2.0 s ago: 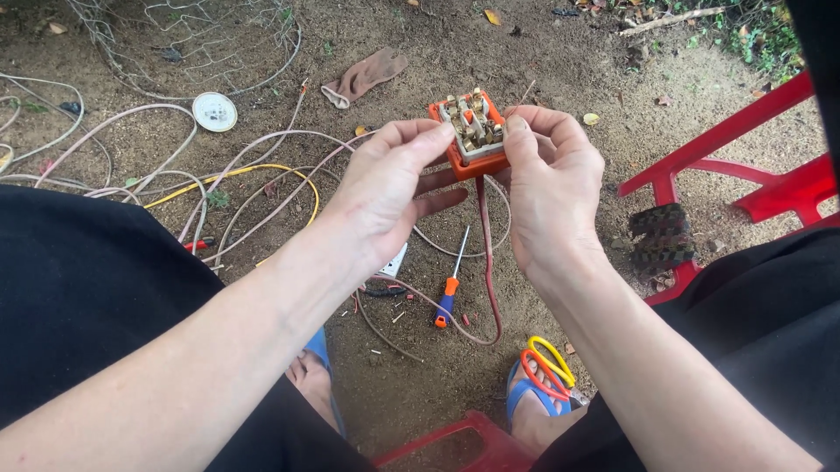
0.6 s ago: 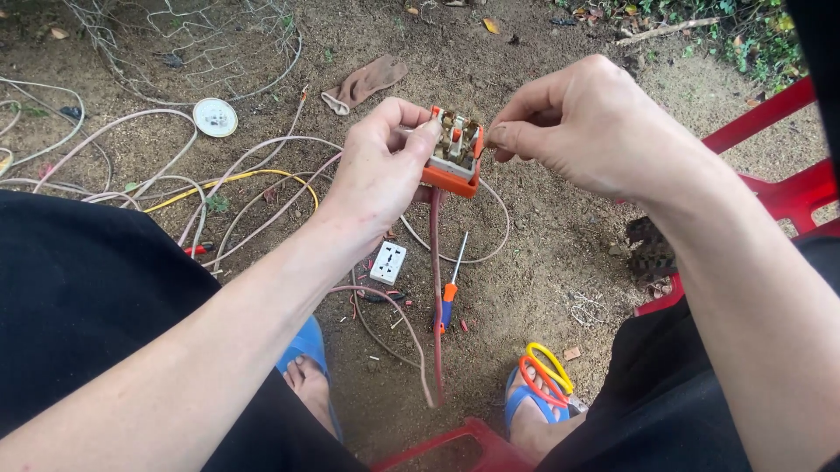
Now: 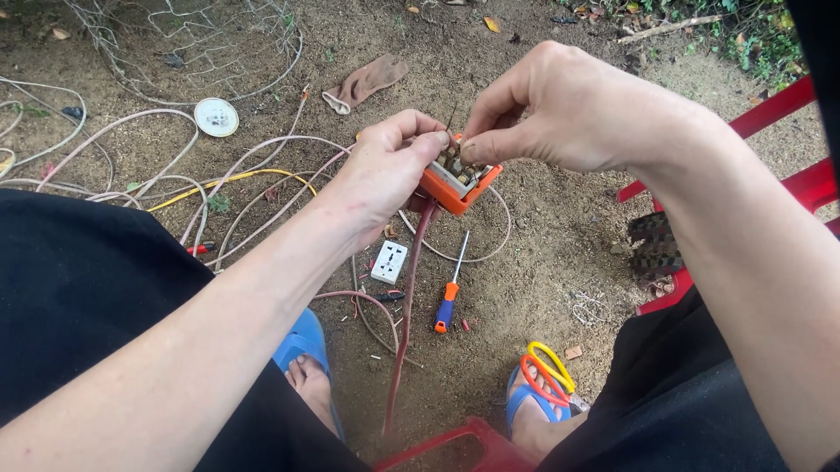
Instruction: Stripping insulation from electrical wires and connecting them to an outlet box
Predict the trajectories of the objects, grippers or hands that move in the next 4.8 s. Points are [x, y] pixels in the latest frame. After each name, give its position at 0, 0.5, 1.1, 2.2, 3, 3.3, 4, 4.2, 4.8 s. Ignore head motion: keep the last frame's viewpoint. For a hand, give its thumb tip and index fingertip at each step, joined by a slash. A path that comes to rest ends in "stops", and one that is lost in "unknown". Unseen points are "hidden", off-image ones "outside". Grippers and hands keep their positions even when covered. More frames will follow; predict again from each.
orange outlet box: [459, 174] [460, 170] [467, 167] [453, 135] [463, 121] [460, 127] [436, 145] [436, 150] [447, 131]
pink electrical cable: [409, 288] [412, 290] [426, 292] [417, 280] [399, 295] [405, 294] [431, 279] [431, 280] [449, 276]
left hand: [438, 138]/[452, 143] [439, 127]/[452, 135] [435, 131]/[462, 147] [426, 109]/[439, 106] [444, 117]/[454, 114] [444, 125]/[455, 124] [405, 120]/[421, 113] [403, 125]/[421, 119] [415, 106]/[427, 104]
right hand: [475, 159]/[465, 147] [461, 151]/[458, 138] [449, 139]/[454, 136] [482, 141]/[500, 147] [480, 161]/[476, 167] [476, 163]/[463, 173] [470, 146]/[475, 149] [469, 151]/[474, 154] [479, 138]/[485, 141]

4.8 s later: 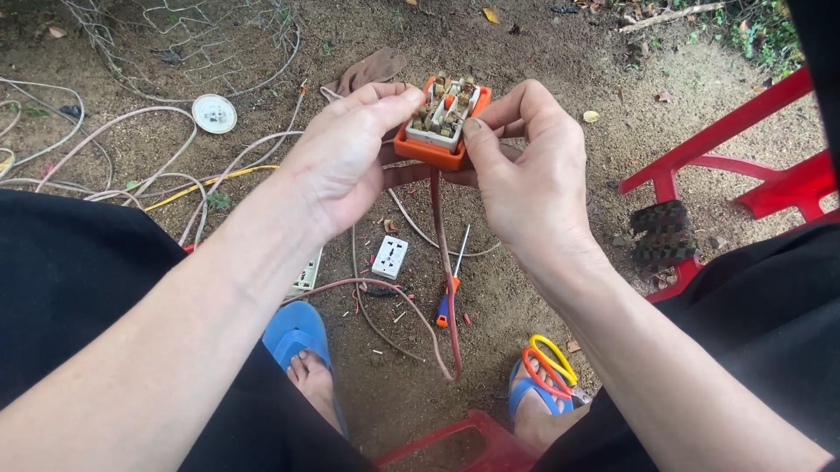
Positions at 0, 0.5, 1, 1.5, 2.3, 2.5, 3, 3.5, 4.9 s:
orange outlet box: [442, 121] [459, 112] [454, 123] [456, 123] [472, 104] [470, 103] [473, 115] [474, 103] [442, 122]
pink electrical cable: [446, 269] [459, 263] [464, 265] [454, 257] [444, 256] [435, 257] [436, 259] [476, 255] [449, 273]
left hand: [410, 96]/[423, 94] [445, 122]/[421, 83] [456, 150]/[451, 113] [432, 125]/[439, 94] [451, 132]/[452, 135] [453, 129]/[453, 132] [447, 128]/[446, 130] [441, 104]/[460, 123] [424, 121]/[432, 124]
right hand: [475, 128]/[481, 131] [481, 127]/[491, 128] [482, 133]/[484, 134] [496, 124]/[486, 135] [516, 109]/[507, 120] [513, 121]/[506, 126] [513, 128]/[507, 131] [501, 114]/[511, 113] [472, 129]/[479, 130]

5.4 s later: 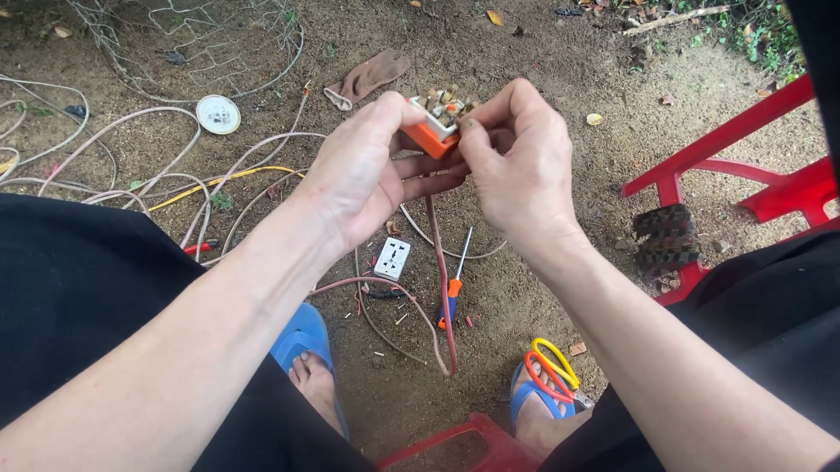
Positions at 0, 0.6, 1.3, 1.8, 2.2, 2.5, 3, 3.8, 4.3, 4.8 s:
orange outlet box: [437, 123] [457, 113] [454, 112] [443, 113] [442, 117] [434, 128] [445, 140] [459, 163] [454, 143] [459, 152]
pink electrical cable: [442, 275] [457, 270] [453, 265] [453, 263] [443, 268] [444, 274] [453, 276] [448, 291] [460, 279] [459, 286]
left hand: [421, 121]/[433, 117] [435, 142]/[431, 130] [430, 137]/[427, 129] [419, 124]/[436, 126] [422, 134]/[418, 125] [418, 144]/[416, 136] [414, 142]/[434, 141] [418, 153]/[438, 158] [422, 139]/[455, 140] [428, 148]/[458, 148]
right hand: [476, 129]/[479, 127] [491, 119]/[502, 112] [482, 113]/[496, 115] [485, 132]/[490, 126] [483, 137]/[481, 137] [475, 151]/[468, 147] [477, 131]/[462, 121] [483, 154]/[468, 145] [490, 127]/[479, 118] [491, 140]/[487, 135]

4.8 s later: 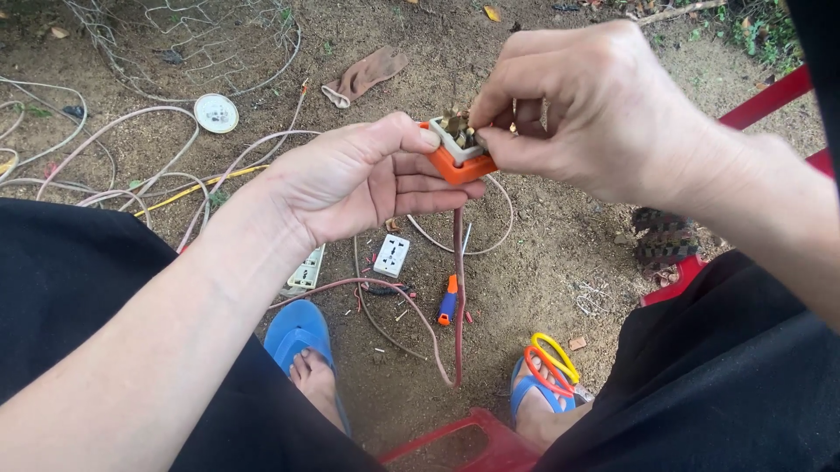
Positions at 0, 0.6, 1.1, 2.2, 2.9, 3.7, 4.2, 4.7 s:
orange outlet box: [458, 148] [469, 137] [450, 127] [463, 118] [447, 135] [448, 108] [457, 110] [461, 111]
pink electrical cable: [459, 282] [453, 278] [443, 277] [436, 283] [459, 280] [461, 265] [476, 260] [482, 267]
left hand: [427, 144]/[457, 144] [453, 152]/[441, 142] [438, 160]/[423, 143] [440, 178]/[429, 149] [413, 156]/[430, 139] [396, 138]/[424, 130] [379, 120]/[379, 108] [418, 116]/[427, 109]
right hand: [490, 135]/[486, 130] [507, 146]/[497, 143] [477, 135]/[477, 141] [487, 141]/[499, 154] [467, 126]/[459, 150] [465, 135]/[434, 145] [458, 137]/[443, 132] [456, 137]/[444, 141]

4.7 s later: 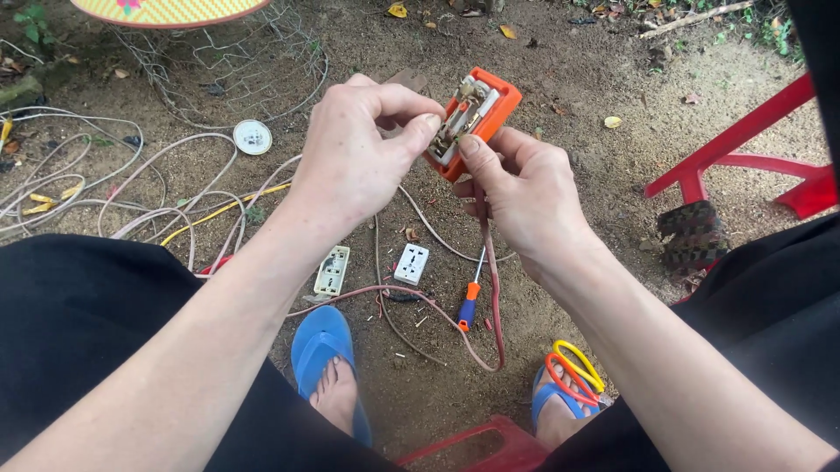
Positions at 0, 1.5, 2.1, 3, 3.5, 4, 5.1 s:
orange outlet box: [470, 121] [458, 129] [472, 130] [459, 144] [470, 123] [467, 119] [467, 130]
left hand: [428, 126]/[437, 120] [435, 119]/[430, 130] [450, 129]/[448, 137] [432, 142]/[436, 145] [429, 114]/[425, 113] [439, 116]/[435, 114] [449, 171]/[455, 161]
right hand: [465, 145]/[455, 150] [455, 151]/[441, 170] [455, 158]/[447, 175] [458, 160]/[455, 172] [466, 146]/[449, 151] [465, 141]/[447, 142] [471, 155]/[456, 168]

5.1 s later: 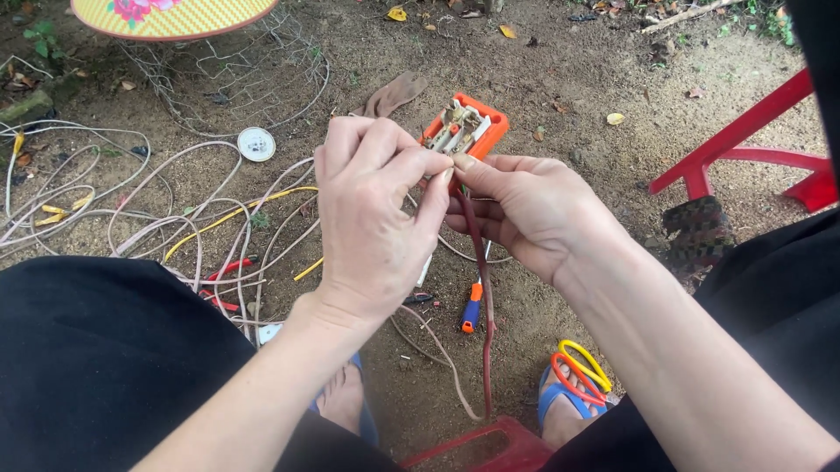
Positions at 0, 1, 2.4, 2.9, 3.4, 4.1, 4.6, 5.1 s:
orange outlet box: [463, 135] [469, 149] [467, 138] [464, 140] [443, 152] [458, 145] [471, 125] [478, 126]
pink electrical cable: [486, 282] [477, 290] [469, 288] [475, 287] [469, 289] [481, 285] [479, 276] [479, 277]
left hand: [444, 177]/[449, 167] [425, 175]/[438, 165] [427, 155]/[419, 158] [427, 149]/[421, 150] [411, 163]/[405, 163] [408, 155]/[413, 163] [430, 153]/[430, 153] [439, 154]/[439, 155]
right hand: [467, 159]/[454, 173] [454, 162]/[448, 173] [453, 164]/[452, 156] [453, 161]/[449, 152] [440, 175]/[436, 160] [449, 170]/[444, 149] [478, 149]/[465, 146] [478, 145]/[466, 139]

